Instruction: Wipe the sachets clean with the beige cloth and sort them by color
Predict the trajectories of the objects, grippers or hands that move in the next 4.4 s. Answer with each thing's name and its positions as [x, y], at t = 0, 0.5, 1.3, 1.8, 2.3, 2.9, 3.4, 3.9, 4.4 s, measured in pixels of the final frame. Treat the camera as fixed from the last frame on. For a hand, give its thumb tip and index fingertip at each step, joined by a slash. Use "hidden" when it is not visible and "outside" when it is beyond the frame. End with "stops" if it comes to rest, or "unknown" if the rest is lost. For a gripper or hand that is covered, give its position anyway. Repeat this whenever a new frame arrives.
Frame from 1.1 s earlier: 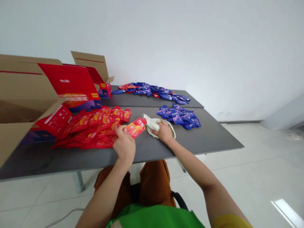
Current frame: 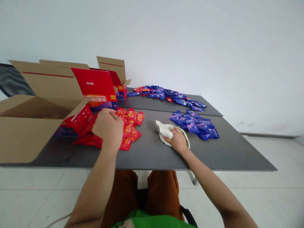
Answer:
beige cloth: [168, 132] [168, 133] [162, 140] [161, 137] [162, 132] [175, 148] [176, 144] [159, 141] [154, 134]
blue sachet: hidden hidden hidden hidden hidden [165, 131] [163, 148] hidden hidden
left hand: [112, 116]/[113, 113] [154, 113]/[154, 113] [158, 98]/[152, 95] [156, 97]/[152, 97] [155, 103]/[151, 103] [160, 125]/[159, 124] [159, 125]/[159, 125] [161, 159]/[160, 150] [162, 159]/[157, 150]
right hand: [164, 135]/[170, 134] [165, 137]/[170, 135] [160, 149]/[163, 139] [159, 145]/[163, 136] [160, 137]/[165, 132] [176, 157]/[179, 151] [175, 151]/[180, 146] [157, 147]/[161, 139] [151, 139]/[154, 129]

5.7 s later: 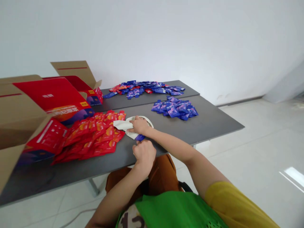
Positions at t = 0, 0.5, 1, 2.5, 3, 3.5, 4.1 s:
beige cloth: [130, 127] [136, 130] [131, 126] [133, 125] [157, 119] [150, 119] [135, 131]
blue sachet: [140, 137] [130, 124] [139, 136] hidden [129, 123] [133, 132] [139, 145]
left hand: [146, 144]/[145, 144] [145, 143]/[144, 145] [142, 143]/[142, 145] [142, 145]/[141, 148] [146, 125]/[136, 123] unknown
right hand: [126, 130]/[130, 123] [135, 138]/[137, 126] [129, 131]/[131, 122] [135, 129]/[136, 121] [156, 119]/[159, 119] [147, 123]/[149, 122] [136, 134]/[140, 127]

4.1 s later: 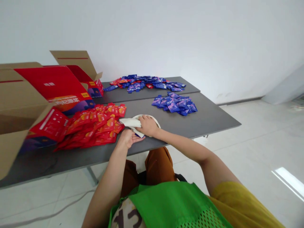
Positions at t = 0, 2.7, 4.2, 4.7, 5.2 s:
beige cloth: [135, 124] [148, 130] hidden hidden hidden
blue sachet: [139, 136] [127, 111] hidden hidden hidden
left hand: [137, 132]/[141, 128] [119, 120]/[121, 122] [158, 80]/[157, 79] [163, 89]/[163, 86] [159, 83]/[156, 81]
right hand: [136, 126]/[140, 120] [149, 132]/[153, 127] unknown

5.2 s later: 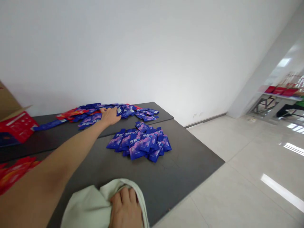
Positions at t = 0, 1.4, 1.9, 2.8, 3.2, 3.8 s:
beige cloth: hidden [110, 202] [121, 189] outside [45, 208] [59, 213]
blue sachet: hidden [79, 180] outside hidden hidden hidden
blue sachet: [118, 111] [85, 177] [45, 214] stops
left hand: [121, 116]/[117, 113] [89, 185]/[90, 167] outside outside unknown

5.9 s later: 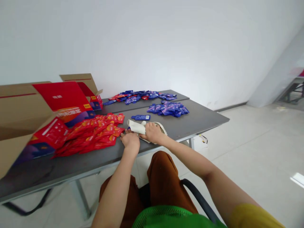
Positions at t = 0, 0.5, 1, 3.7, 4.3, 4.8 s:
beige cloth: [142, 129] [140, 128] [158, 125] [139, 132] [139, 133] [136, 130]
left hand: [133, 136]/[132, 131] [132, 135]/[129, 132] [134, 133]/[132, 128] [135, 130]/[134, 130] [134, 133]/[137, 130] [135, 132]/[136, 129]
right hand: [138, 135]/[147, 128] [137, 133]/[145, 126] [155, 130]/[161, 125] [137, 138]/[143, 133] [138, 138]/[144, 133] [134, 135]/[140, 129]

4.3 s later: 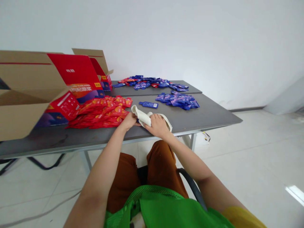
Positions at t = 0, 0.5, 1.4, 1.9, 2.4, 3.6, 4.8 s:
beige cloth: [146, 119] [143, 116] [146, 120] [142, 114] [143, 117] [149, 122] [161, 119]
blue sachet: hidden hidden hidden [147, 128] [147, 130] [162, 82] hidden
left hand: [141, 119]/[144, 116] [142, 118]/[144, 115] [139, 122]/[143, 119] [139, 121]/[142, 118] [142, 120]/[142, 116] [162, 79]/[160, 77] [157, 105]/[154, 103]
right hand: [145, 124]/[150, 120] [141, 120]/[147, 116] [145, 126]/[151, 120] [140, 120]/[146, 115] [140, 123]/[147, 116] [144, 129]/[152, 120] [159, 122]/[165, 118]

